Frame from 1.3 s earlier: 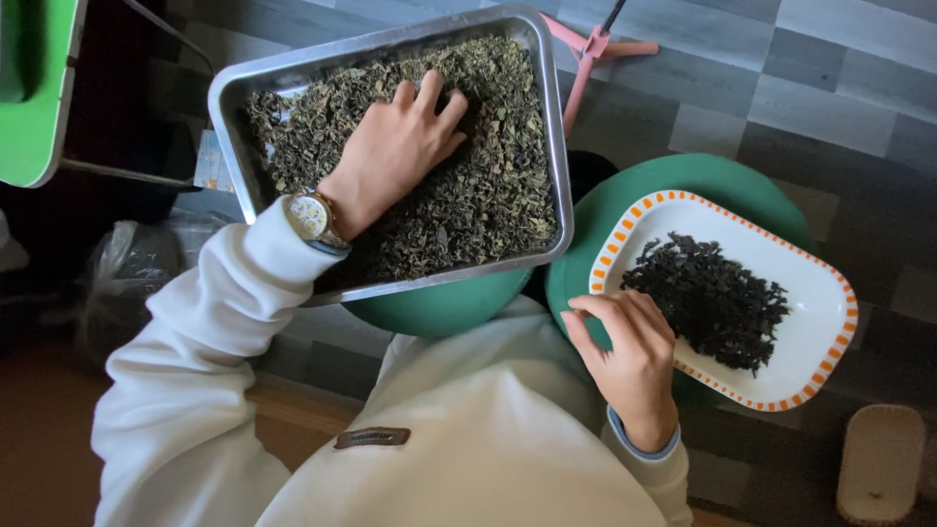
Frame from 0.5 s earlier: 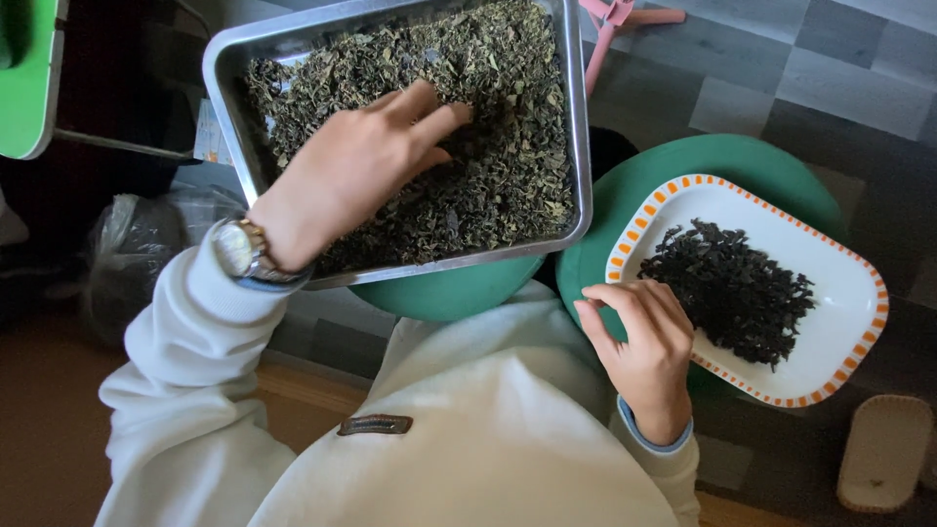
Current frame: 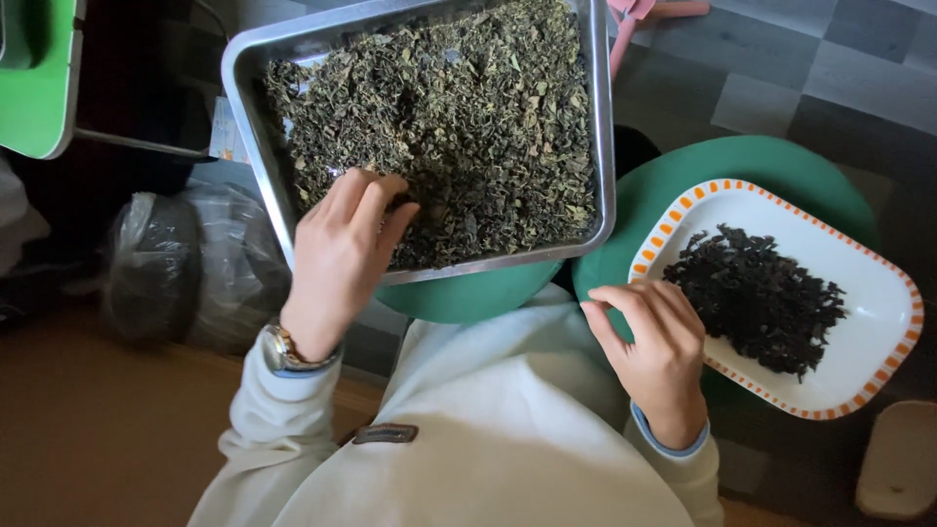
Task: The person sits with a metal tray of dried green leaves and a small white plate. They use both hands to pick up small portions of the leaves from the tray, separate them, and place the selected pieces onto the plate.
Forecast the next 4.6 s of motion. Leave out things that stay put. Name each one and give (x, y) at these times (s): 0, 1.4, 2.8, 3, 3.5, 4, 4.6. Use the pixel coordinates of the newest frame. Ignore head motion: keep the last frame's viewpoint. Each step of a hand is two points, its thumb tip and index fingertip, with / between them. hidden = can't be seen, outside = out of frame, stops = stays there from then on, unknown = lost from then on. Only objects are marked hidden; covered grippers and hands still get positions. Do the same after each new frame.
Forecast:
left hand: (412, 201)/(398, 187) (398, 177)/(386, 162) (448, 170)/(445, 157) (437, 221)/(424, 205) (437, 235)/(427, 232) (475, 217)/(462, 203) (472, 208)/(460, 217)
right hand: (585, 292)/(592, 290) (570, 235)/(571, 240) (496, 221)/(511, 206) (503, 220)/(508, 211) (502, 222)/(499, 214) (503, 221)/(504, 213) (503, 219)/(506, 220)

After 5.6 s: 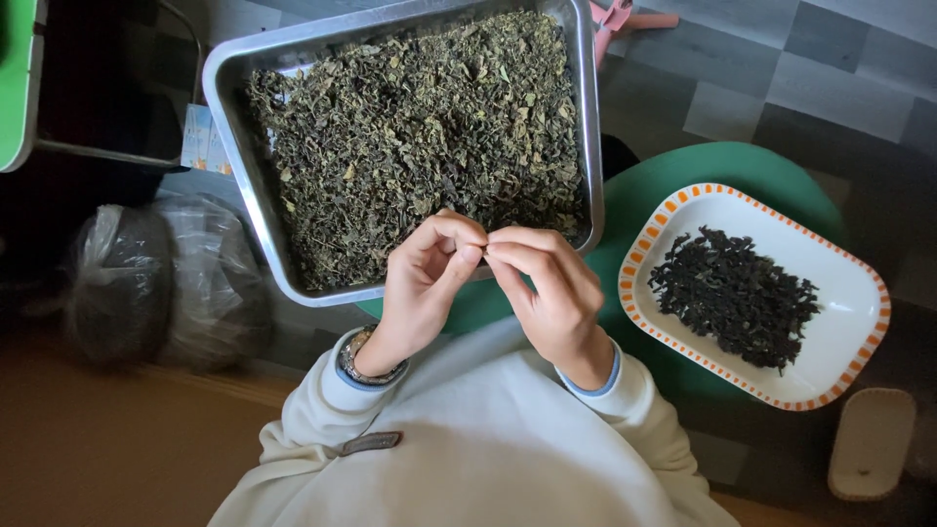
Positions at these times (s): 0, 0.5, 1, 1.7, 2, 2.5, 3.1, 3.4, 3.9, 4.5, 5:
small dried leaf piece: (485, 247) (492, 245) (495, 233) (506, 227) (563, 267) hidden hidden hidden hidden hidden hidden
small dried leaf piece: hidden hidden hidden hidden hidden hidden (450, 243) (469, 245) (500, 263) (801, 341) hidden
left hand: (478, 245)/(483, 244) (490, 248)/(488, 240) (484, 243)/(481, 245) (454, 232)/(437, 235) (476, 221)/(456, 216) (479, 233)/(469, 219) (470, 237)/(453, 228) (482, 246)/(469, 230) (504, 262)/(500, 256) (498, 208)/(493, 199) (490, 214)/(486, 212)
right hand: (490, 244)/(488, 246) (501, 236)/(500, 242) (506, 229)/(504, 231) (504, 228)/(504, 233) (564, 261)/(563, 271) (807, 336)/(797, 342) (665, 301)/(662, 300) (506, 267)/(509, 246) (508, 261)/(506, 261) (810, 344)/(811, 347) (725, 311)/(730, 313)

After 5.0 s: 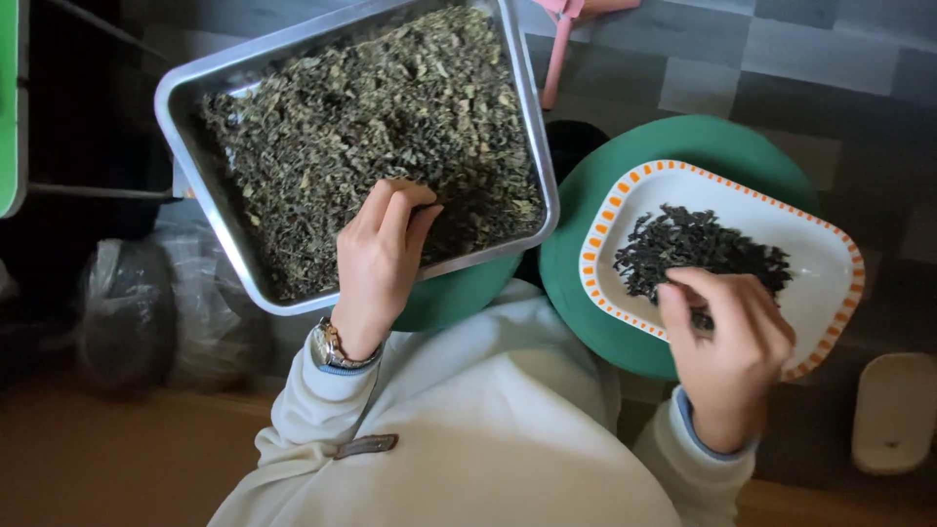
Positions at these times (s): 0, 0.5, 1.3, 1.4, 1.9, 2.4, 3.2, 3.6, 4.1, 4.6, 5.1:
small dried leaf piece: (438, 202) (420, 211) (443, 234) (447, 241) hidden hidden hidden hidden hidden hidden hidden
small dried leaf piece: hidden hidden hidden hidden hidden hidden (394, 158) (486, 239) (662, 276) (740, 291) hidden
left hand: (431, 202)/(425, 200) (418, 210)/(411, 205) (439, 240)/(426, 232) (450, 248)/(432, 234) (478, 271)/(480, 253) (406, 139)/(416, 131) (385, 156)/(387, 157) (482, 240)/(483, 235) (653, 284)/(656, 271) (681, 281)/(690, 273) (648, 292)/(668, 279)
right hand: (671, 275)/(676, 276) (487, 253)/(488, 238) (441, 238)/(448, 225) (449, 248)/(448, 238) (518, 260)/(524, 266) (724, 269)/(722, 269) (632, 259)/(629, 261) (537, 256)/(537, 229) (679, 266)/(667, 269) (755, 291)/(753, 290) (781, 297)/(776, 303)

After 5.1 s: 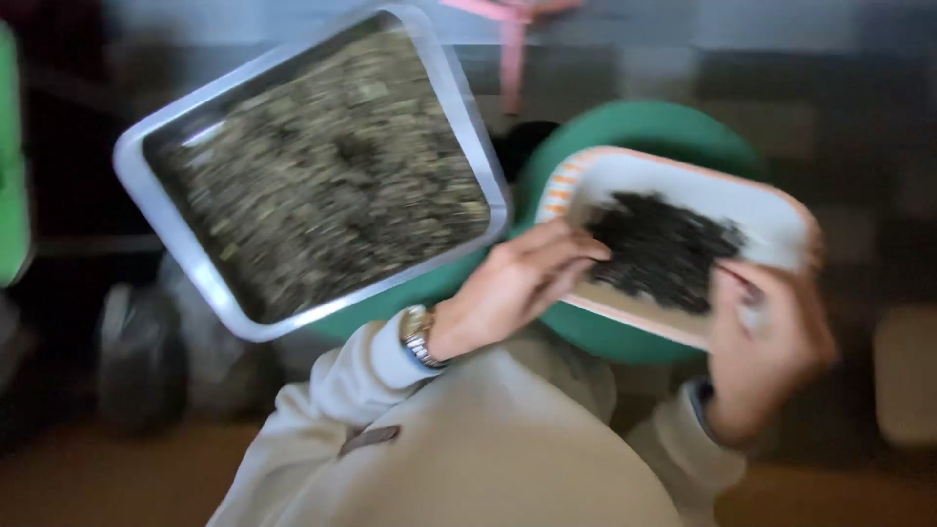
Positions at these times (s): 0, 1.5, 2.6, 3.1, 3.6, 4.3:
left hand: (586, 270)/(606, 256) (312, 209)/(354, 167) (322, 162)/(356, 135) (309, 140)/(334, 102) (329, 194)/(323, 201) (338, 206)/(332, 199)
right hand: (733, 261)/(729, 268) (610, 245)/(608, 252) (617, 244)/(614, 251) (615, 247)/(613, 252) (602, 251)/(605, 254) (597, 253)/(596, 258)

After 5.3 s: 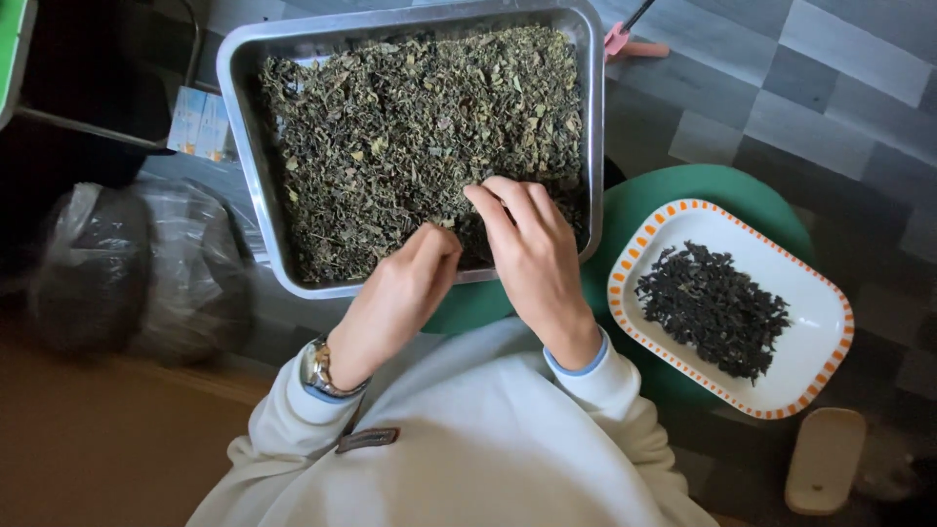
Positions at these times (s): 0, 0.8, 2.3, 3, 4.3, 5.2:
left hand: (445, 256)/(452, 258) (469, 263)/(462, 275) (692, 342)/(657, 343) (600, 346)/(585, 250) (551, 356)/(562, 329) (459, 212)/(450, 210)
right hand: (488, 207)/(470, 194) (490, 208)/(488, 209) (807, 362)/(829, 366) (846, 392)/(845, 340) (811, 372)/(812, 350) (558, 286)/(565, 262)

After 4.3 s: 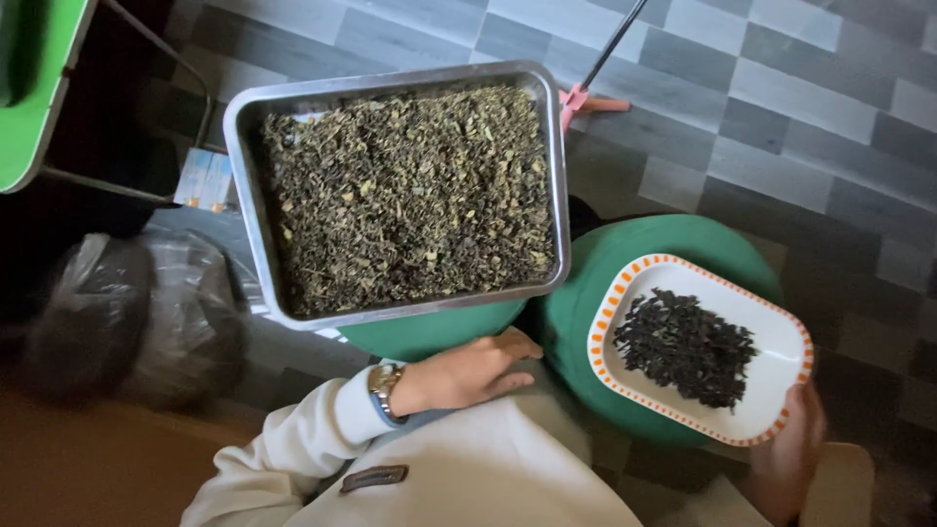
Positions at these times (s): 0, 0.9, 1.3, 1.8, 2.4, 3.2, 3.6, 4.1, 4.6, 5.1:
left hand: (532, 381)/(543, 356) (440, 245)/(432, 244) (458, 233)/(458, 221) (458, 228)/(452, 223) (461, 231)/(452, 222) (466, 233)/(455, 223) (463, 234)/(461, 224) (460, 244)/(464, 231) (464, 243)/(466, 235) (465, 245)/(471, 239)
right hand: (787, 394)/(787, 373) (530, 308)/(534, 284) (475, 254)/(474, 219) (474, 238)/(474, 223) (472, 238)/(469, 215) (478, 243)/(473, 217) (481, 232)/(478, 211) (485, 237)/(481, 218) (488, 238)/(482, 225) (494, 240)/(488, 232)

